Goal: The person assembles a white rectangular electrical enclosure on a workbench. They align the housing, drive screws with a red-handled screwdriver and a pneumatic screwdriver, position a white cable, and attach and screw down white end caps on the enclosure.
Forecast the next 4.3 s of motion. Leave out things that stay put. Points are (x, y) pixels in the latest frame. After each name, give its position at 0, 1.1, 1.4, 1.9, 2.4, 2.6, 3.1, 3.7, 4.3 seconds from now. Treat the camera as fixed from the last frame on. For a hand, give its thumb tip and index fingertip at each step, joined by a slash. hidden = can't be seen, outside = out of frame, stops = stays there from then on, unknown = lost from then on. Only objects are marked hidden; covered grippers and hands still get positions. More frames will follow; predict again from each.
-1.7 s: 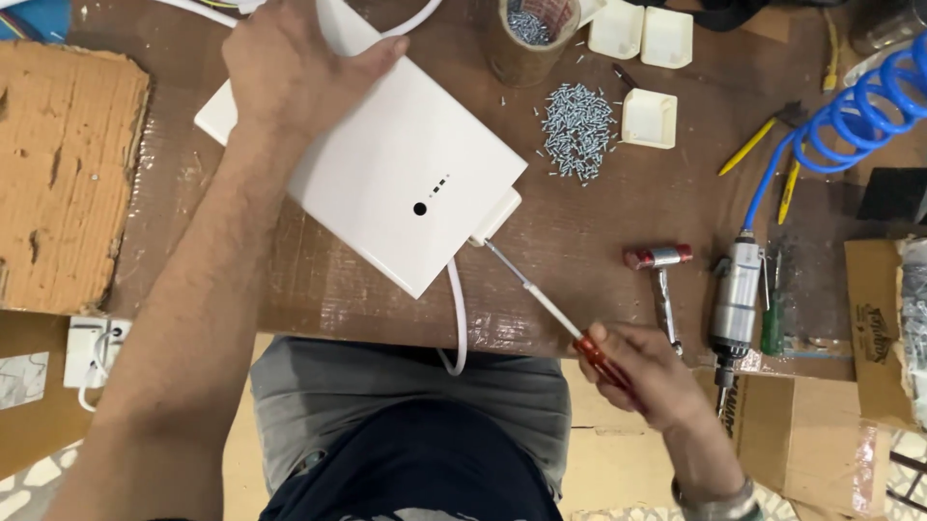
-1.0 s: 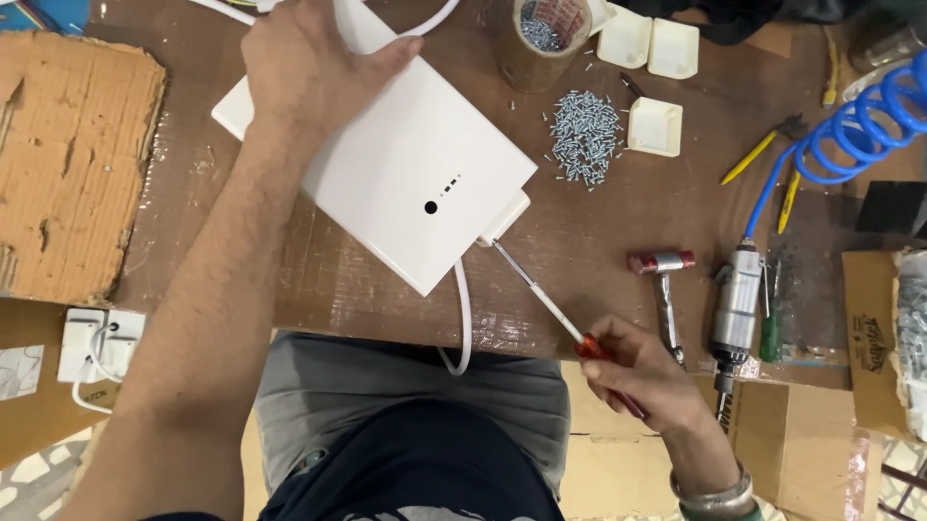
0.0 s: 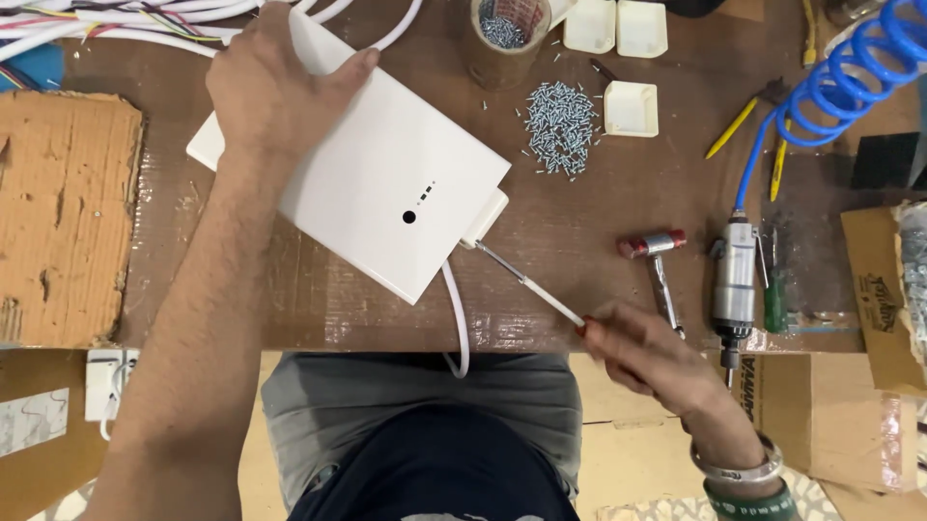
white rectangular electrical enclosure: (358, 162) (362, 165) (359, 157) (363, 158) (362, 156) (361, 156) (361, 154) (356, 150) (315, 186)
red-handled screwdriver: (572, 317) (580, 310) (569, 315) (574, 315) (575, 310) (575, 312) (575, 308) (526, 158) (508, 203)
left hand: (366, 49)/(286, 3) (367, 52)/(293, 23) (366, 47)/(294, 4) (365, 47)/(297, 6) (362, 44)/(295, 9) (362, 44)/(290, 2) (362, 42)/(293, 5) (338, 34)/outside (139, 59)/(88, 38)
right hand: (592, 336)/(586, 342) (597, 334)/(608, 323) (585, 351)/(583, 326) (588, 353)/(594, 338) (599, 330)/(594, 323) (601, 314)/(582, 312) (590, 345)/(579, 305) (468, 198)/(490, 200) (456, 298)/(509, 262)

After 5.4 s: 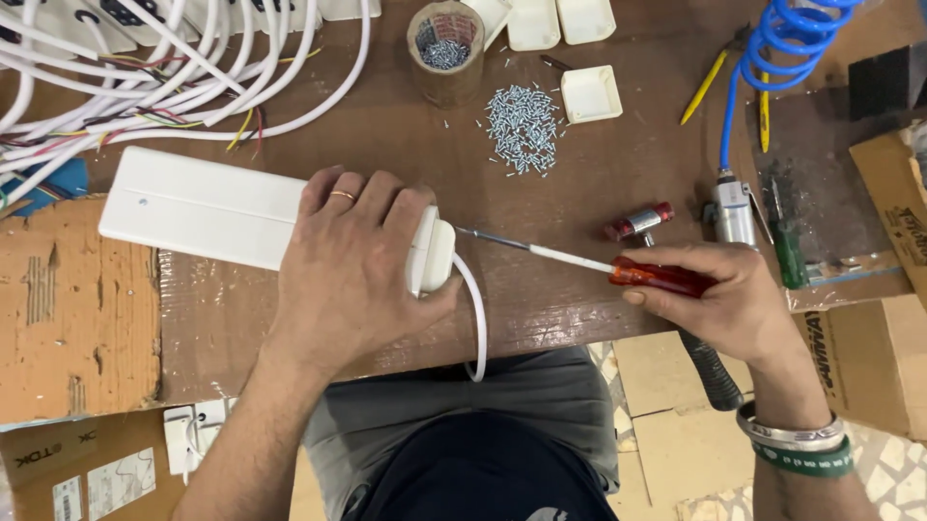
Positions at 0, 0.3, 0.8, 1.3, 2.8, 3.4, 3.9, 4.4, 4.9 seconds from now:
white rectangular electrical enclosure: (272, 220) (268, 222) (292, 225) (295, 225) (288, 235) (291, 233) (286, 229) stops
left hand: (451, 272)/(418, 199) (449, 275)/(422, 201) (230, 122)/(179, 135) (227, 121)/(180, 130) (220, 135)/(168, 134) (223, 131)/(177, 140) (220, 134)/(173, 136) (218, 129)/(173, 138) (213, 130)/(169, 137)
right hand: (632, 304)/(628, 257) (622, 291)/(627, 259) (624, 302)/(625, 267) (627, 307)/(628, 266) (630, 299)/(631, 268) (619, 283)/(613, 277) (616, 288)/(602, 265) (624, 274)/(618, 291) (617, 310)/(611, 285)

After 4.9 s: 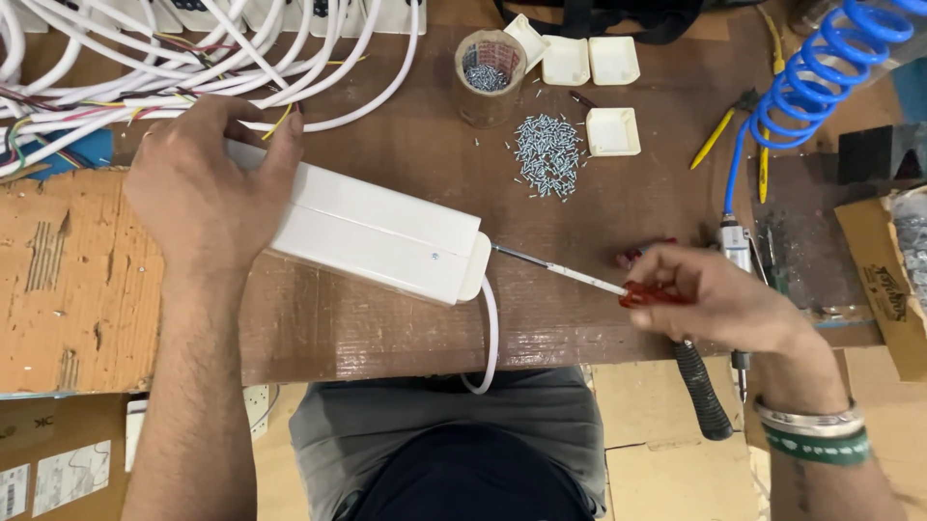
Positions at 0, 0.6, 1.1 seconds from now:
left hand: (284, 118)/(244, 119) (294, 124)/(252, 115) (301, 129)/(257, 121)
right hand: (638, 325)/(632, 302) (645, 333)/(641, 293) (642, 285)/(642, 309)

